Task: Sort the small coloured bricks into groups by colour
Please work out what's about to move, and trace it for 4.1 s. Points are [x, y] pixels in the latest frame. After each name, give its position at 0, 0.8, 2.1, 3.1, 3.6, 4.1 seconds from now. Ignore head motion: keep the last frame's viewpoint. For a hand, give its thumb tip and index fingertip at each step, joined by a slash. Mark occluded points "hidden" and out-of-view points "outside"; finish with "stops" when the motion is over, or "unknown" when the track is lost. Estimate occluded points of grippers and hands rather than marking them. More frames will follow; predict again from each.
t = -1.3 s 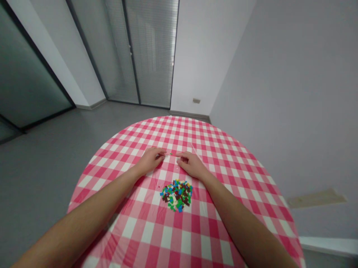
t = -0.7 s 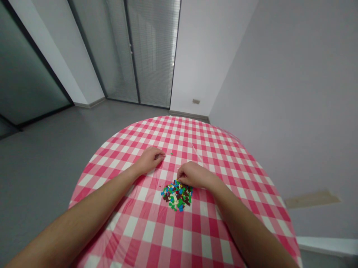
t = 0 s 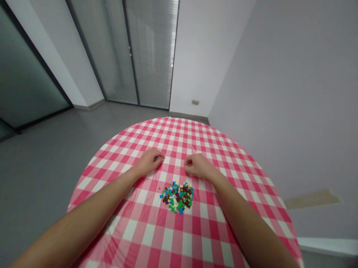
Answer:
small dark brown brick: [185, 165] [195, 155] hidden hidden hidden [193, 159]
small dark brown brick: hidden hidden hidden [176, 191] [182, 167] [193, 156]
left hand: [163, 158]/[165, 158] [163, 158]/[165, 159] [161, 181]/[163, 185] stops
right hand: [188, 168]/[186, 171] [196, 157]/[194, 158] [177, 185]/[172, 187] [179, 194]/[177, 192] [184, 170]/[183, 169] [194, 159]/[192, 158]

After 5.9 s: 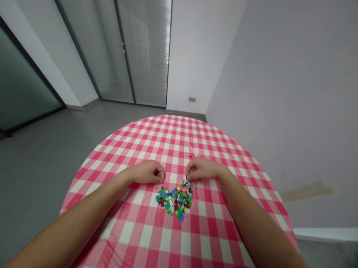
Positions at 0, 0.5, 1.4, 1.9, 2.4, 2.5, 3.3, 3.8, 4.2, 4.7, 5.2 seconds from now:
small dark brown brick: hidden [190, 165] [192, 153] stops
small blue brick: hidden hidden hidden hidden hidden hidden hidden hidden hidden [175, 195] [169, 169]
left hand: [160, 181]/[160, 184] [161, 181]/[160, 183] [160, 181]/[161, 183] [161, 180]/[161, 183] [161, 180]/[161, 183] [161, 182]/[161, 183] [158, 194]/[168, 185] [159, 194]/[168, 186] [158, 191]/[167, 187] [161, 170]/[163, 172] [166, 170]/[168, 168]
right hand: [191, 181]/[190, 181] [191, 167]/[192, 169] [194, 153]/[191, 154] [192, 155]/[189, 155] [193, 156]/[191, 157] [192, 156]/[191, 155] [180, 186]/[175, 186] [176, 194]/[174, 194] [179, 197]/[177, 198] [179, 195]/[177, 195] [172, 169]/[168, 169]

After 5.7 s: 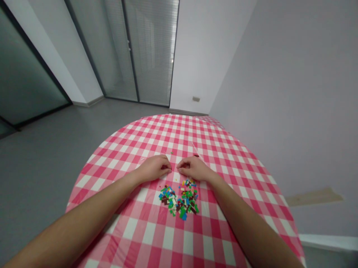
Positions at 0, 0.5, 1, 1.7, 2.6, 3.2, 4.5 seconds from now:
small blue brick: hidden hidden hidden hidden [173, 178] [171, 172] [170, 171]
left hand: [170, 170]/[171, 172] [166, 168]/[166, 169] [166, 168]/[164, 170] [161, 171]/[167, 171] [163, 172]/[166, 171] [165, 171]/[167, 170] [168, 173]/[172, 170]
right hand: [181, 170]/[177, 171] [178, 187]/[175, 187] [162, 193]/[163, 197] [163, 188]/[163, 192] [176, 177]/[173, 179] [172, 173]/[171, 172] [180, 182]/[177, 182]

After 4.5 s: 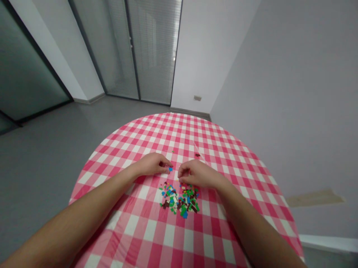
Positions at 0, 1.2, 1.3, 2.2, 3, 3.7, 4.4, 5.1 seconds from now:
right hand: [181, 181]/[178, 182] [191, 209]/[185, 213] [192, 208]/[187, 210] [183, 208]/[183, 210] [183, 202]/[178, 198] [185, 204]/[181, 206] [185, 214]/[185, 218] [184, 181]/[182, 181]

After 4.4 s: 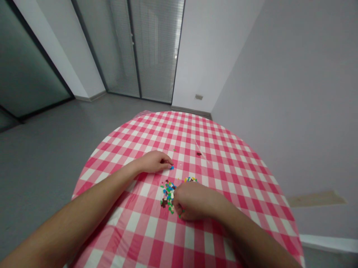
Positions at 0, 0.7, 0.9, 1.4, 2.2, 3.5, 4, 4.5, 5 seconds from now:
small green brick: hidden [183, 175] [188, 166] [179, 149] [175, 150] stops
small green brick: hidden hidden hidden hidden hidden hidden [188, 169] [180, 154] [178, 151]
left hand: [171, 166]/[173, 166] [170, 166]/[174, 166] [171, 167]/[173, 167] [163, 153]/[167, 154] [164, 155]/[166, 156] stops
right hand: [186, 211]/[186, 215] [186, 179]/[184, 178] [191, 166]/[190, 168] [179, 148]/[178, 150] [178, 149]/[175, 149] [198, 191]/[192, 190] [190, 170]/[187, 173] [180, 153]/[181, 157] [179, 152]/[179, 154]

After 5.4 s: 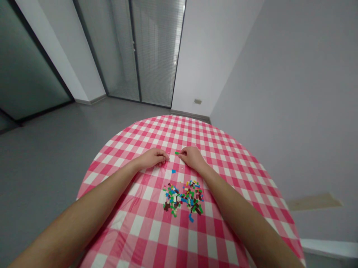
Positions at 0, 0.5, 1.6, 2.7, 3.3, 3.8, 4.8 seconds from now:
small green brick: hidden hidden [192, 194] [191, 177] [183, 156] stops
right hand: [178, 154]/[179, 156] [182, 154]/[182, 157] [199, 195]/[191, 195] [199, 179]/[194, 179] [186, 157]/[188, 161] [183, 151]/[187, 157] [185, 156]/[183, 158]

